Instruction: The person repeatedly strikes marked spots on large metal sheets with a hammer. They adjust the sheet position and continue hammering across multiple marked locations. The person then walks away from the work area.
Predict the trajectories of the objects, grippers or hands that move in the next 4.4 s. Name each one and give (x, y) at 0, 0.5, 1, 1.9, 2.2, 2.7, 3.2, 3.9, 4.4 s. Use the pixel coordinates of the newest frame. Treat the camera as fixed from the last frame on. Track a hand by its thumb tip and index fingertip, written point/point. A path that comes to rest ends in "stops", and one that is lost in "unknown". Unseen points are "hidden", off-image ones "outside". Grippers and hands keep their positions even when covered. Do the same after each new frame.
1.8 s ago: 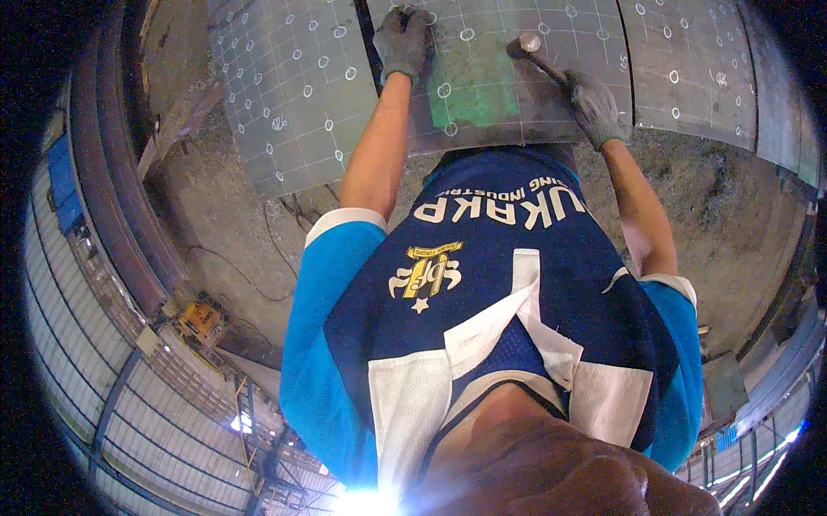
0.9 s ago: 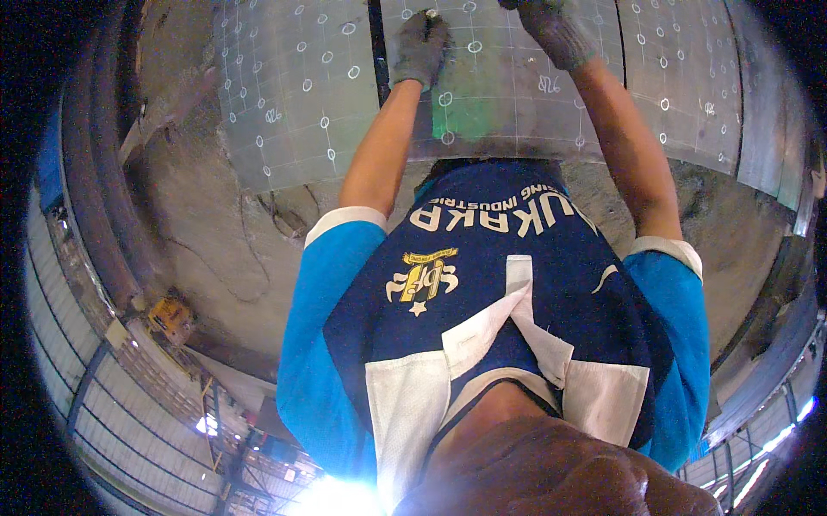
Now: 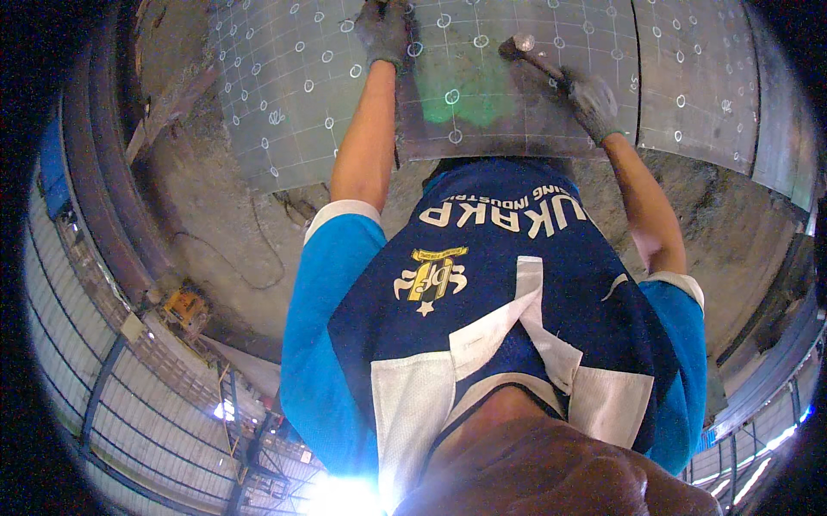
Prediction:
short-handled steel hammer: (536, 61) (534, 61) (531, 52) (530, 30) (555, 65) (543, 61) stops
small metal center punch: (382, 5) (379, 10) (371, 11) (357, 12) outside outside hidden hidden hidden
left hand: outside/(398, 5) (392, 0)/(392, 6) outside (369, 1)/(370, 2) outside outside outside outside outside
right hand: (570, 90)/(565, 76) (565, 82)/(562, 75) (562, 83)/(556, 71) (552, 61)/(552, 58) (584, 96)/(580, 77) (574, 95)/(570, 81) (569, 101)/(568, 84) (565, 92)/(569, 77) (571, 99)/(572, 83)

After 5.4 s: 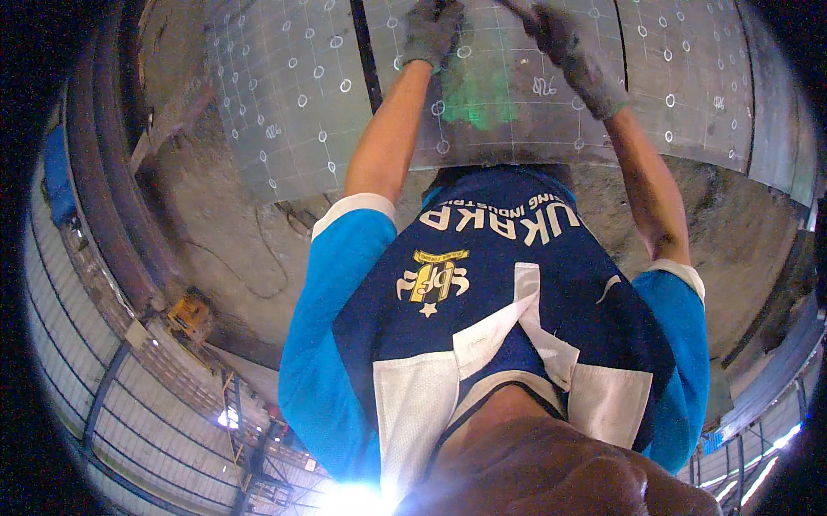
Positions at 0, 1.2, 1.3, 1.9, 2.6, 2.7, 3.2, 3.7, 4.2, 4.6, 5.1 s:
short-handled steel hammer: (517, 9) (529, 71) (529, 70) (517, 52) (512, 16) (521, 42) (520, 59) (522, 59) (522, 57) (517, 46) outside
small metal center punch: (439, 6) hidden hidden hidden outside outside hidden hidden hidden hidden outside
left hand: (455, 2)/outside outside outside outside outside outside outside outside outside outside outside
right hand: (545, 32)/(526, 17) (564, 104)/(559, 88) (564, 104)/(559, 87) (554, 77)/(545, 60) (537, 46)/(534, 38) (554, 69)/(550, 53) (564, 85)/(556, 67) (556, 88)/(551, 73) (560, 81)/(554, 65) (552, 72)/(546, 54) outside

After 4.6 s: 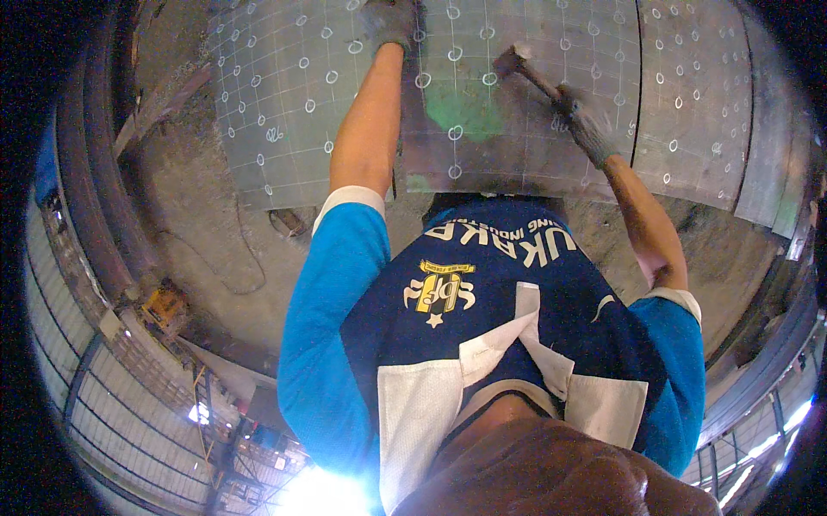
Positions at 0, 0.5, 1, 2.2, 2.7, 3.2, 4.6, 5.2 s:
short-handled steel hammer: (532, 75) outside (570, 74) (555, 77) (570, 0) (554, 37) (542, 78) outside
right hand: (564, 105)/(559, 86) outside (586, 97)/(586, 96) (581, 116)/(581, 106) (574, 13)/(568, 2) (571, 66)/(572, 65) (571, 103)/(567, 89) outside

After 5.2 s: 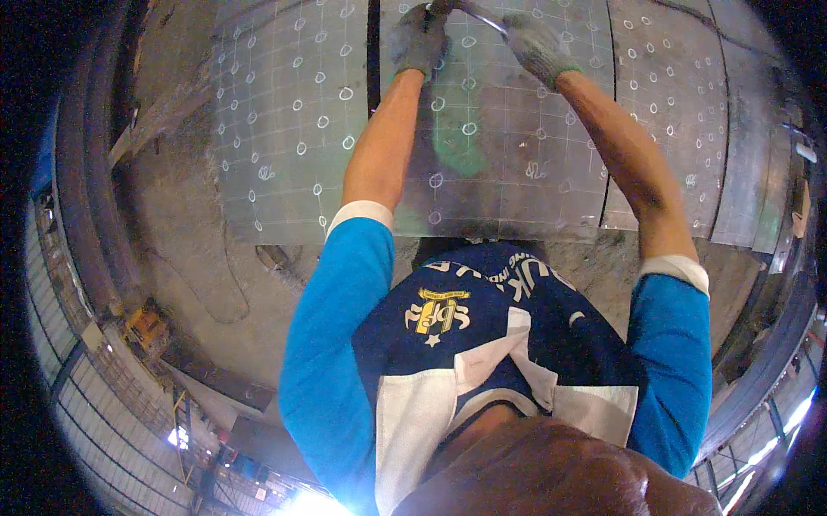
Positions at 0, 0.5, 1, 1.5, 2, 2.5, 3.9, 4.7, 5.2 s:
short-handled steel hammer: (474, 13) (512, 109) (509, 110) (509, 110) outside (487, 64) (516, 122) outside (533, 124)
small metal center punch: (429, 13) (378, 3) (376, 4) (378, 3) (387, 2) (386, 0) outside outside outside
left hand: (432, 22)/(427, 15) (391, 1)/(390, 5) (392, 4)/(385, 10) outside/(392, 4) (398, 0)/(397, 1) (400, 1)/(390, 1) outside outside outside
right hand: (502, 27)/(504, 28) (545, 135)/(541, 122) (539, 137)/(536, 126) (540, 136)/(536, 123) outside (507, 93)/(509, 92) (541, 144)/(543, 135) outside (559, 144)/(559, 141)

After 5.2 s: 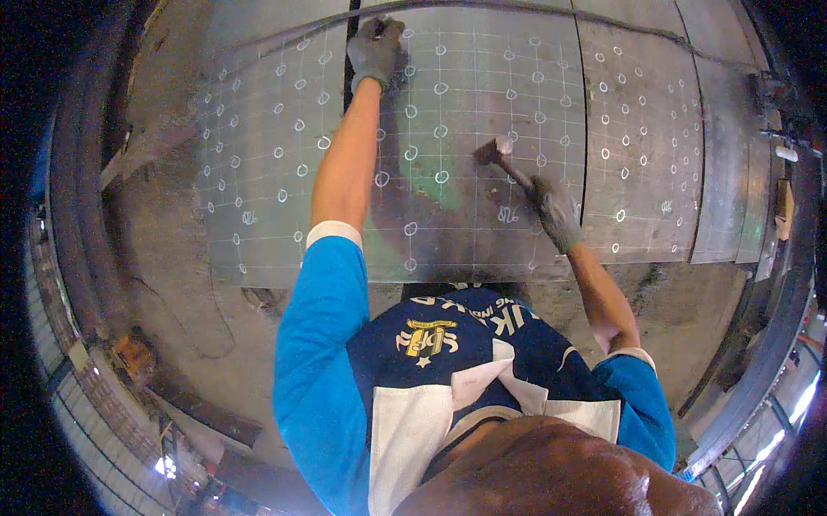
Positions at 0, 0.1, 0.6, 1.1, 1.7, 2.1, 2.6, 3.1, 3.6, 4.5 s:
short-handled steel hammer: (508, 166) (510, 175) (500, 173) (504, 173) (474, 27) (514, 158) (498, 175) (523, 146) (501, 133) (547, 166)
small metal center punch: (381, 25) (407, 26) (421, 35) (424, 34) (427, 35) (370, 72) (357, 236) (358, 334) (362, 385) (307, 348)
left hand: (406, 26)/(397, 24) (420, 32)/(412, 30) (441, 40)/(428, 42) (439, 39)/(427, 39) (448, 43)/(434, 34) (393, 61)/(396, 62) (401, 345)/(390, 337) (411, 337)/(402, 336) (360, 373)/(364, 372) (297, 342)/(302, 340)
right hand: (533, 186)/(534, 182) (533, 198)/(534, 189) (524, 202)/(529, 194) (525, 199)/(529, 189) (503, 56)/(498, 49) (539, 180)/(541, 176) (533, 190)/(526, 178) (542, 166)/(540, 153) (526, 157)/(533, 160) (570, 189)/(570, 181)

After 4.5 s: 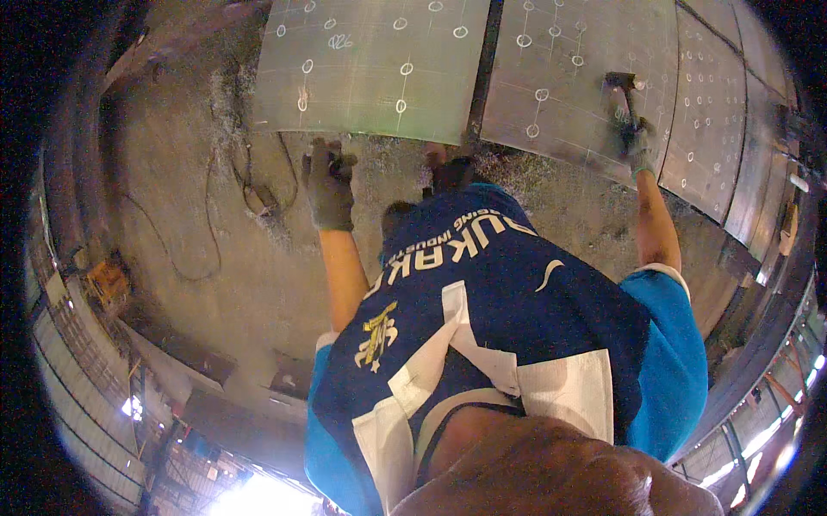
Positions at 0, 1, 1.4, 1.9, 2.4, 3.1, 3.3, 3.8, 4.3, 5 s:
short-handled steel hammer: (627, 98) (651, 135) hidden hidden hidden (661, 141) (611, 89) (615, 116) (434, 92) (359, 164)
small metal center punch: (333, 160) (413, 175) hidden hidden hidden (308, 117) (292, 145) (321, 101) (293, 121) (284, 116)
left hand: (326, 147)/(331, 149) (430, 184)/(425, 180) (455, 186)/(450, 180) (430, 163)/(429, 159) (440, 173)/(439, 164) (318, 128)/(315, 120) (302, 124)/(299, 116) (329, 83)/(325, 75) (280, 105)/(284, 110) (268, 107)/(272, 103)
right hand: (641, 124)/(640, 121) (652, 159)/(651, 155) (648, 148)/(652, 154) unknown

